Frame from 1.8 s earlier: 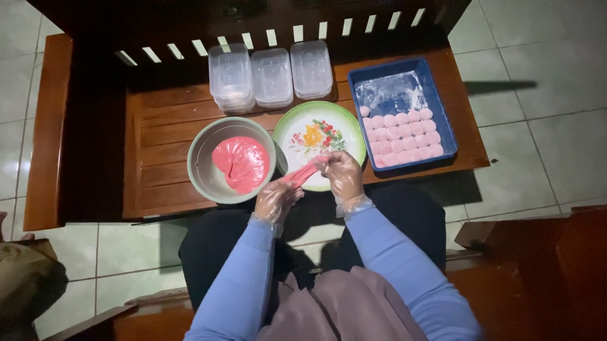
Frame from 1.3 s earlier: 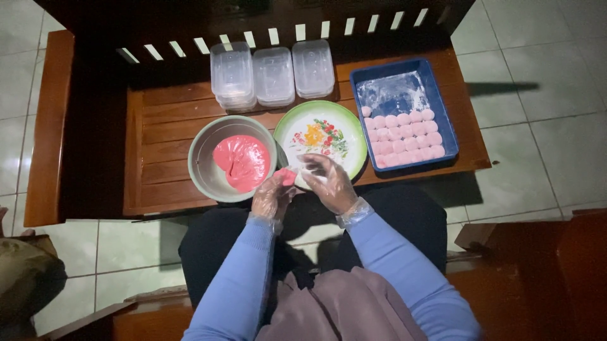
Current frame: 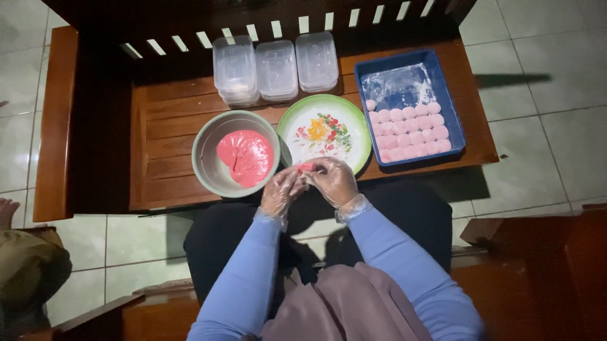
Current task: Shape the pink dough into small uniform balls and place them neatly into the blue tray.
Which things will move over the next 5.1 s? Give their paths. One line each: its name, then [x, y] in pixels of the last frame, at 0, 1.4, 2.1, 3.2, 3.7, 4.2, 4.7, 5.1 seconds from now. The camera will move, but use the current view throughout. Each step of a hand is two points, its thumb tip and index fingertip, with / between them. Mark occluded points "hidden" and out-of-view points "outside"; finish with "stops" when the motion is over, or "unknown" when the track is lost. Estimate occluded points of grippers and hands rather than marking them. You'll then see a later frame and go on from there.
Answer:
small piece of pink dough: [307, 167] [307, 174] [312, 174] [303, 175] [301, 177] [304, 169] [307, 167] [300, 174]
left hand: [298, 171]/[297, 167] [298, 174]/[297, 171] [303, 176]/[301, 175] [310, 183]/[301, 165] [303, 175]/[298, 166] [292, 169]/[288, 166] [292, 171]/[291, 169] [301, 177]/[297, 168]
right hand: [303, 172]/[306, 163] [322, 159]/[315, 160] [316, 156]/[327, 160] [305, 174]/[308, 163] [302, 175]/[304, 167] [321, 159]/[320, 153] [322, 153]/[326, 147] [296, 187]/[299, 175]

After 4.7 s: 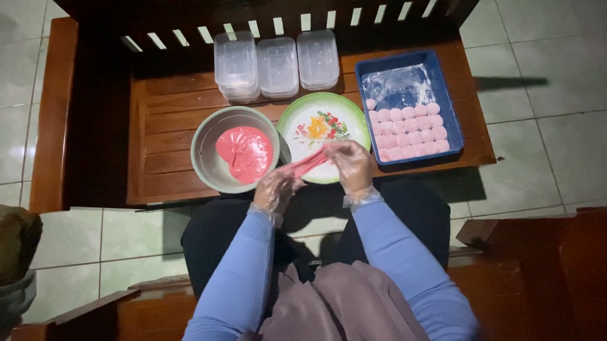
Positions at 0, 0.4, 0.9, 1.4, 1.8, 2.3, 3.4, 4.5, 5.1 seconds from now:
small piece of pink dough: [308, 164] [300, 171] [305, 162] [301, 172] [302, 170] [307, 172] [298, 174] [305, 171] [306, 176]
left hand: [293, 167]/[291, 166] [301, 174]/[298, 165] [290, 171]/[291, 166] [295, 171]/[300, 166] [314, 180]/[302, 162] [303, 177]/[297, 170] [294, 170]/[289, 161] [298, 167]/[294, 163] [315, 177]/[308, 165]
right hand: [323, 150]/[328, 144] [296, 183]/[300, 171] [305, 166]/[313, 163] [301, 176]/[303, 169] [303, 175]/[305, 154] [298, 173]/[304, 166] [300, 181]/[301, 162] [317, 161]/[311, 153] [294, 179]/[307, 170]

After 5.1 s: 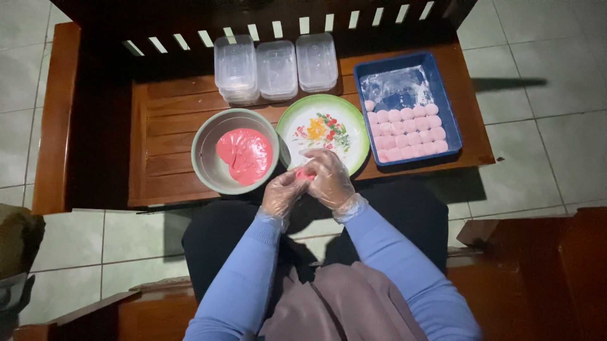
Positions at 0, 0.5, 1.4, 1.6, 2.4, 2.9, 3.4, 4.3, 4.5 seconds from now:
left hand: [314, 178]/[306, 166] [302, 174]/[296, 162] [298, 178]/[298, 164] [309, 177]/[301, 168] [287, 171]/[289, 177] [301, 168]/[300, 165] [292, 176]/[287, 157] [306, 176]/[300, 168] [298, 174]/[293, 168]
right hand: [293, 180]/[306, 170] [297, 172]/[302, 165] [297, 176]/[299, 159] [294, 178]/[297, 166] [319, 155]/[320, 156] [296, 183]/[298, 174] [301, 169]/[310, 162] [298, 175]/[300, 164] [301, 171]/[302, 164]

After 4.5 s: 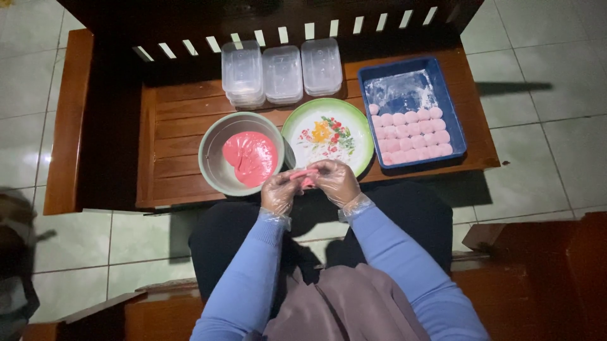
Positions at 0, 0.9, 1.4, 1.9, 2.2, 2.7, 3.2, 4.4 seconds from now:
left hand: [304, 177]/[299, 170] [312, 181]/[305, 168] [296, 180]/[292, 170] [310, 187]/[305, 172] [304, 179]/[300, 169] [316, 186]/[316, 182] [305, 182]/[304, 172] [295, 163]/[302, 146]
right hand: [307, 173]/[308, 166] [303, 179]/[309, 175] [307, 189]/[304, 161] [309, 182]/[305, 173] [305, 199]/[299, 166] [303, 184]/[303, 177] [299, 195]/[300, 180] [288, 185]/[304, 130]

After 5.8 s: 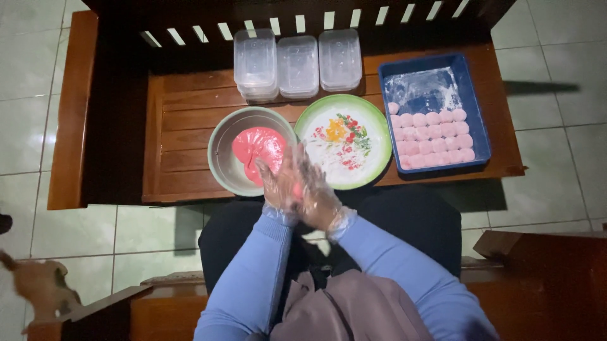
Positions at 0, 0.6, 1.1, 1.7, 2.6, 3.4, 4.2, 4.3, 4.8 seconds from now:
small piece of pink dough: [298, 190] [296, 187] [294, 185] hidden hidden [283, 184] [294, 179] [296, 179] [318, 169]
left hand: [259, 170]/[291, 144] [289, 194]/[287, 164] [248, 162]/[283, 142] [281, 216]/[271, 176] [270, 165]/[302, 151] [235, 164]/[269, 140] [277, 159]/[305, 149] [284, 156]/[306, 150] [263, 158]/[286, 144]
right hand: [284, 204]/[294, 154] [294, 194]/[292, 152] [282, 212]/[292, 154] [275, 227]/[267, 174] [278, 248]/[262, 197] [279, 226]/[286, 168] [283, 200]/[280, 167] [287, 198]/[291, 156] [288, 187]/[287, 172]

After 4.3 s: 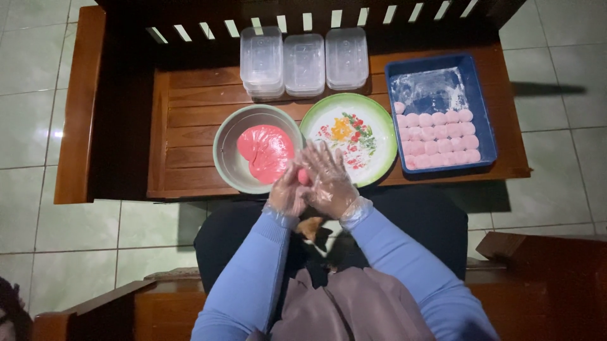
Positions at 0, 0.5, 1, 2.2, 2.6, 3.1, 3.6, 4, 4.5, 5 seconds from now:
small piece of pink dough: [303, 176] [324, 167] [339, 160] [352, 165] hidden hidden hidden hidden hidden hidden
left hand: [291, 153]/[313, 148] [270, 154]/[293, 141] [228, 141]/[241, 129] [255, 129]/[265, 121] [259, 128]/[268, 121] [261, 127]/[270, 121] stops
right hand: [293, 195]/[298, 153] [294, 184]/[294, 169] [337, 161]/[335, 151] [350, 172]/[354, 164] [334, 170]/[335, 168] [341, 170]/[339, 166] [340, 172]/[337, 170] [334, 172]/[333, 167] [347, 167]/[348, 162] [340, 163]/[326, 157]

